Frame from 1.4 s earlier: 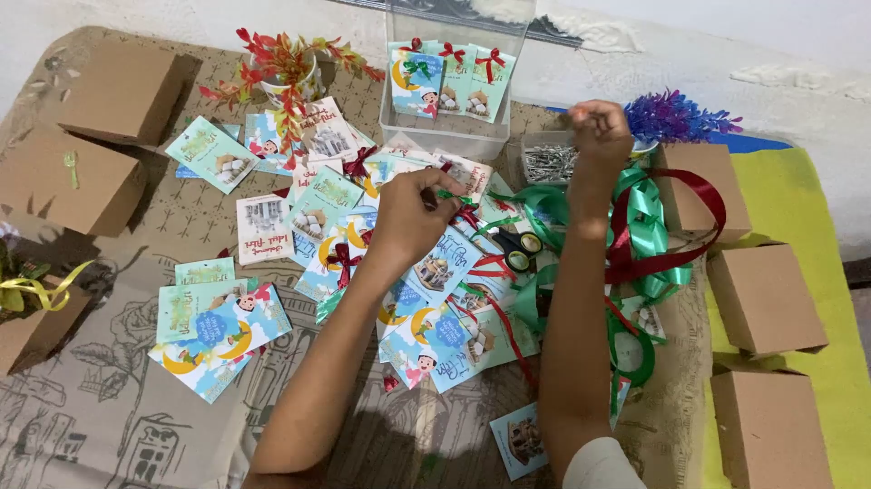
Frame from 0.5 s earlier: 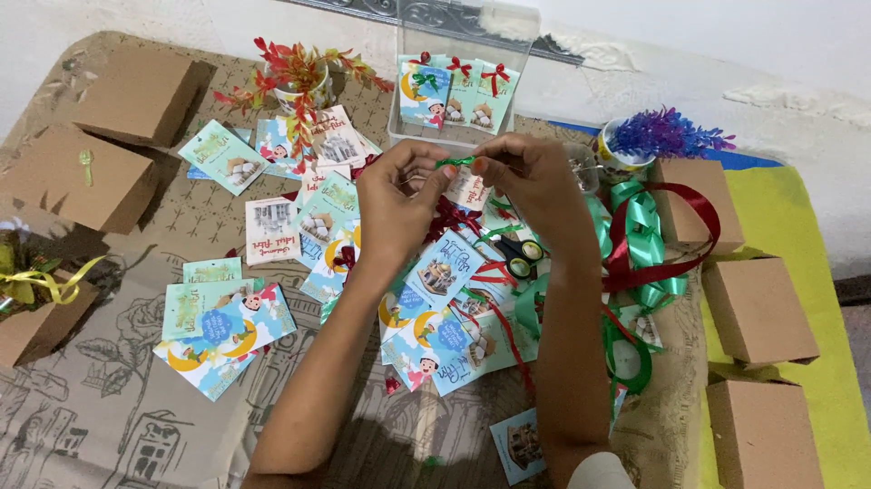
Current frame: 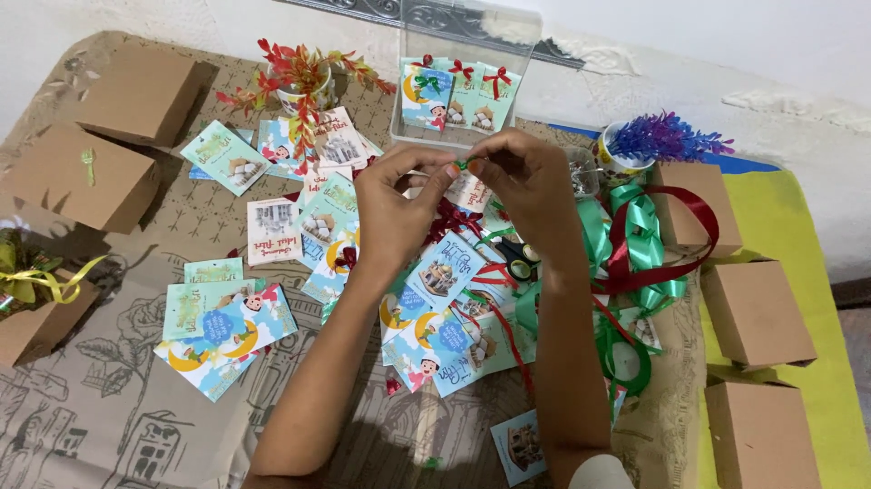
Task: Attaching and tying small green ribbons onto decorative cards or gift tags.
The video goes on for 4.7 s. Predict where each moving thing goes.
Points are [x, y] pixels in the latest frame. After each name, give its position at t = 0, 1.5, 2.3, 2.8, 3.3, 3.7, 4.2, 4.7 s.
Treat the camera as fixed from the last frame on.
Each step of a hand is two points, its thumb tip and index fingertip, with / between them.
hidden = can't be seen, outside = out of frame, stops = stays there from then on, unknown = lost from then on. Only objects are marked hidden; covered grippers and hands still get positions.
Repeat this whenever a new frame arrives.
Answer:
small green ribbon bow: [460, 164] hidden [444, 149] [451, 155] [454, 154] [455, 157] [453, 158] [456, 177]
left hand: [455, 164]/[455, 154] [446, 167]/[448, 157] [435, 156]/[428, 141] [434, 163]/[428, 151] [437, 156]/[432, 145] [445, 160]/[439, 151] [444, 159]/[438, 149] [442, 171]/[444, 161]
right hand: [471, 160]/[466, 161] [461, 160]/[452, 158] [463, 156]/[464, 159] [449, 162]/[465, 159] [454, 163]/[465, 166] [458, 174]/[463, 170] [453, 176]/[469, 167] [463, 181]/[471, 146]

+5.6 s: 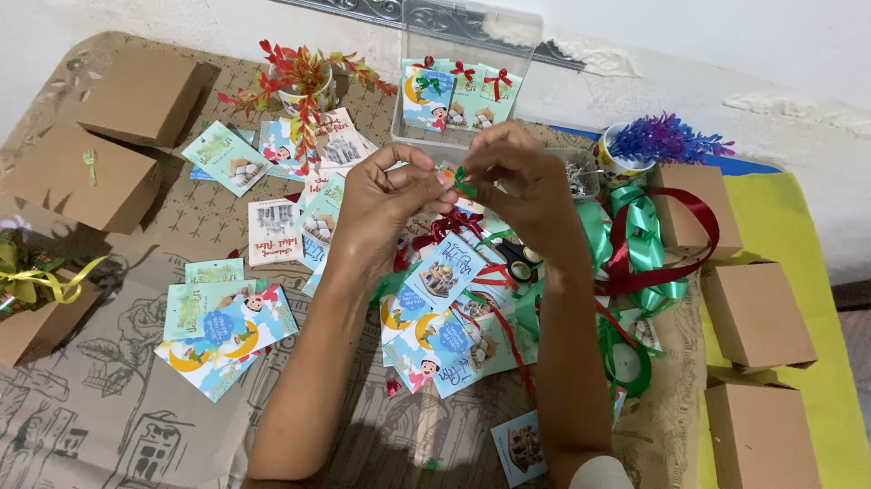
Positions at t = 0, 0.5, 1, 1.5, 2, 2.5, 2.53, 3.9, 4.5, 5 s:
small green ribbon bow: [463, 181] [457, 177] [456, 169] [458, 163] [456, 167] [449, 164] [449, 163] [461, 174] [464, 174] [484, 155]
left hand: [450, 181]/[433, 168] [446, 177]/[430, 164] [451, 174]/[433, 157] [444, 166]/[428, 142] [450, 170]/[431, 151] [441, 166]/[421, 145] [443, 166]/[422, 144] [442, 170]/[414, 132] [447, 168]/[423, 130] [444, 191]/[437, 162]
right hand: [461, 183]/[458, 167] [465, 179]/[459, 167] [461, 168]/[457, 166] [463, 167]/[458, 168] [459, 163]/[456, 160] [465, 168]/[456, 167] [466, 168]/[457, 167] [461, 181]/[460, 179] [463, 169]/[462, 164] [482, 164]/[491, 164]

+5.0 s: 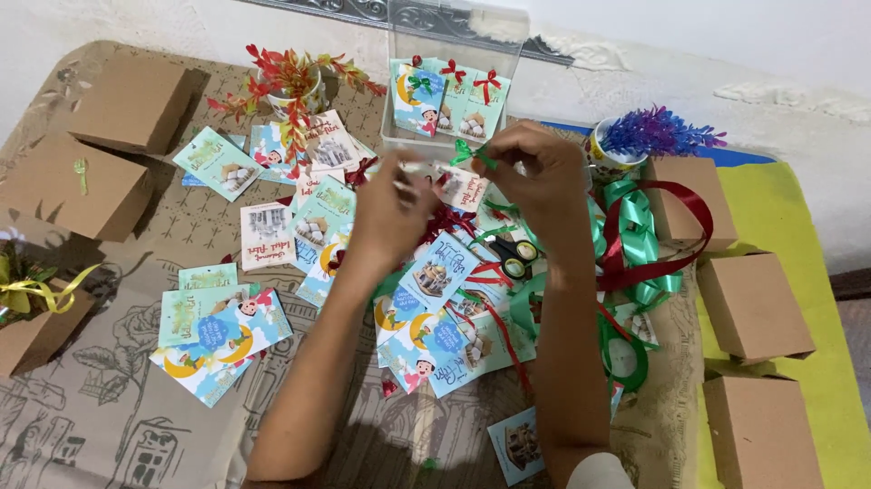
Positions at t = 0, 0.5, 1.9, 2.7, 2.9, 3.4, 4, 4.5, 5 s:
small green ribbon bow: [471, 153] [478, 149] [468, 131] [468, 135] [468, 137] [464, 142] [502, 125] [486, 137] [462, 149]
light blue mosque card: [440, 272] [457, 260] [453, 187] [431, 178] [433, 179] [427, 180] [439, 182] [440, 179] [429, 188]
left hand: [434, 190]/[427, 162] [440, 272]/[441, 229] [445, 180]/[436, 159] [420, 161]/[381, 114] [421, 156]/[433, 137] [427, 153]/[436, 158] [441, 165]/[442, 150] [443, 170]/[451, 149] [417, 156]/[430, 140]
right hand: [469, 162]/[479, 162] [475, 159]/[488, 157] [470, 132]/[473, 129] [459, 139]/[471, 134] [456, 141]/[466, 134] [445, 150]/[455, 144] [478, 131]/[481, 133] [459, 134]/[467, 138] [442, 141]/[449, 144]

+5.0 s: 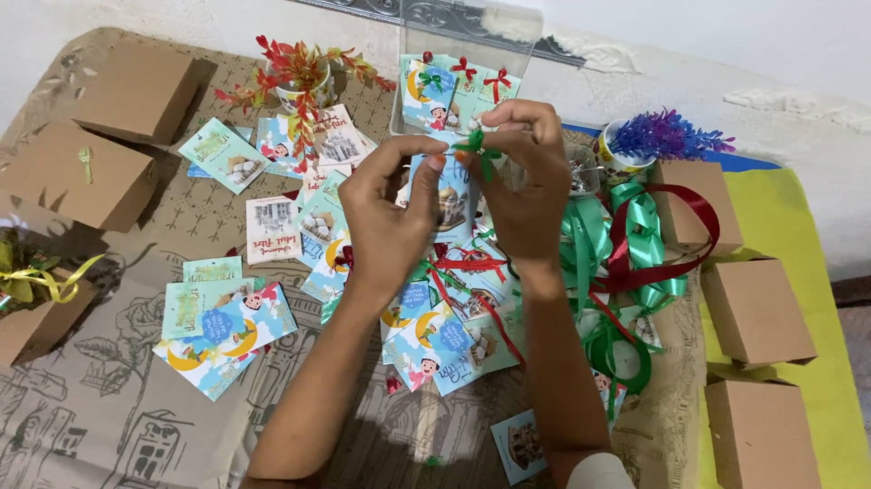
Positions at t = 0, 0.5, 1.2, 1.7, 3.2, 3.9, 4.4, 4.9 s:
small green ribbon bow: [478, 148] [483, 145] [471, 175] [468, 168] [484, 172] [480, 162] [488, 161] [475, 157]
light blue mosque card: [448, 187] [451, 188] [452, 189] [448, 188] [462, 185] [470, 192] [476, 201] [465, 202]
left hand: [432, 154]/[447, 139] [440, 163]/[463, 143] [438, 163]/[464, 141] [435, 160]/[459, 137] [452, 166]/[469, 142] [461, 176]/[477, 151] [468, 177]/[475, 152] [456, 164]/[452, 151]
right hand: [457, 140]/[464, 143] [471, 143]/[477, 142] [481, 202]/[475, 133] [476, 188]/[474, 146] [499, 167]/[488, 161] [503, 155]/[493, 148] [496, 152]/[526, 133] [491, 159]/[505, 154]

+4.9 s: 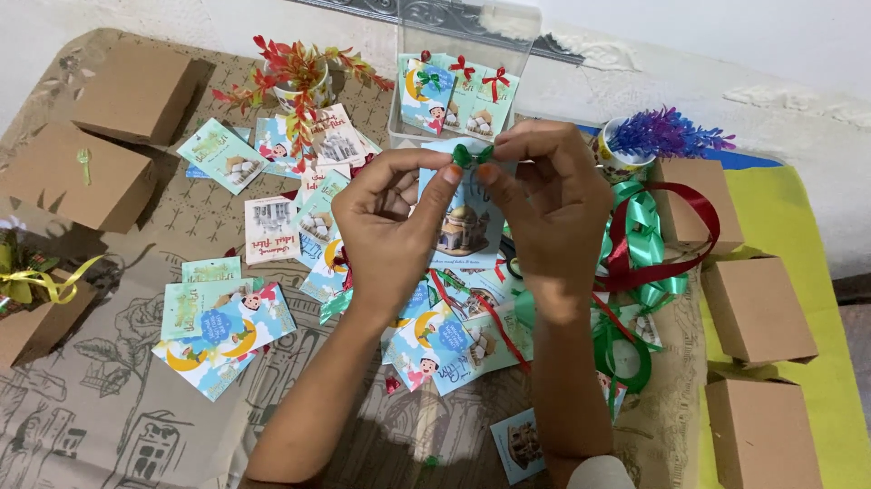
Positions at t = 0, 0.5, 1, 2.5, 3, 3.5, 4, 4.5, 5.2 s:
small green ribbon bow: [472, 158] [472, 159] [477, 161] [481, 166] [493, 165] [482, 160] [481, 160] [455, 157] [462, 159]
left hand: [453, 165]/[449, 152] [457, 173]/[450, 157] [459, 178]/[456, 162] [458, 175]/[440, 169] [472, 178]/[483, 167] [459, 173]/[470, 160] [460, 171]/[470, 161] [439, 172]/[433, 150] [452, 169]/[441, 145]
right hand: [488, 160]/[503, 155] [504, 150]/[507, 149] [493, 164]/[514, 127] [483, 163]/[500, 137] [492, 159]/[518, 133] [486, 163]/[511, 130] [483, 162]/[519, 125] [479, 171]/[468, 154] [459, 166]/[467, 145]

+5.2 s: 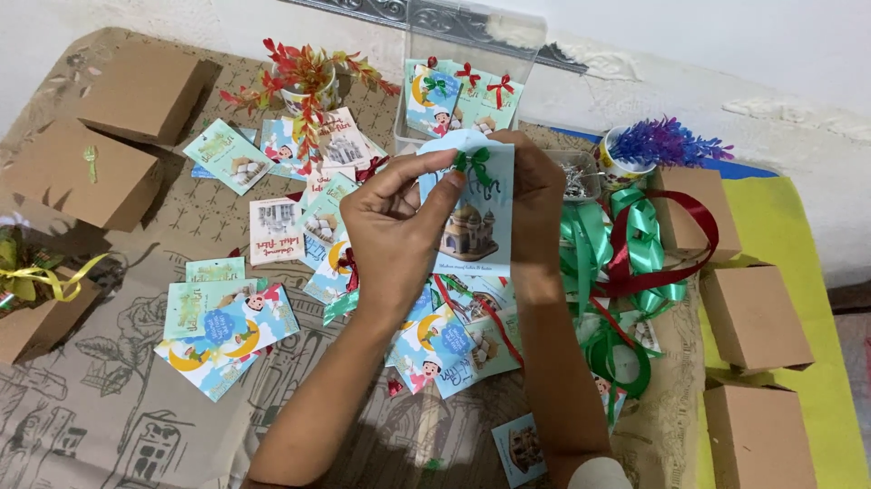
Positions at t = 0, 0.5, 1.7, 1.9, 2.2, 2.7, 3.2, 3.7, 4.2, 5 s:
small green ribbon bow: [472, 163] [456, 167] [446, 172] [452, 174] [460, 174] [432, 151] [448, 161] [452, 159] [444, 149] [557, 91]
light blue mosque card: [468, 204] [455, 208] [450, 211] [459, 214] [459, 213] [433, 186] [442, 192] [444, 190] [439, 183] [547, 114]
left hand: [463, 173]/[453, 149] [445, 166]/[404, 157] [438, 169]/[381, 154] [438, 176]/[388, 170] [448, 177]/[401, 175] [429, 153]/[364, 130] [442, 162]/[373, 144] [443, 161]/[379, 146] [437, 158]/[382, 130] [381, 145]/[334, 100]
right hand: [467, 170]/[476, 150] [453, 174]/[465, 158] [461, 166]/[468, 151] [457, 159]/[465, 158] [456, 150]/[457, 171] [474, 182]/[461, 147] [454, 184]/[455, 164] [452, 188]/[455, 164] [453, 183]/[451, 167] [563, 127]/[569, 146]

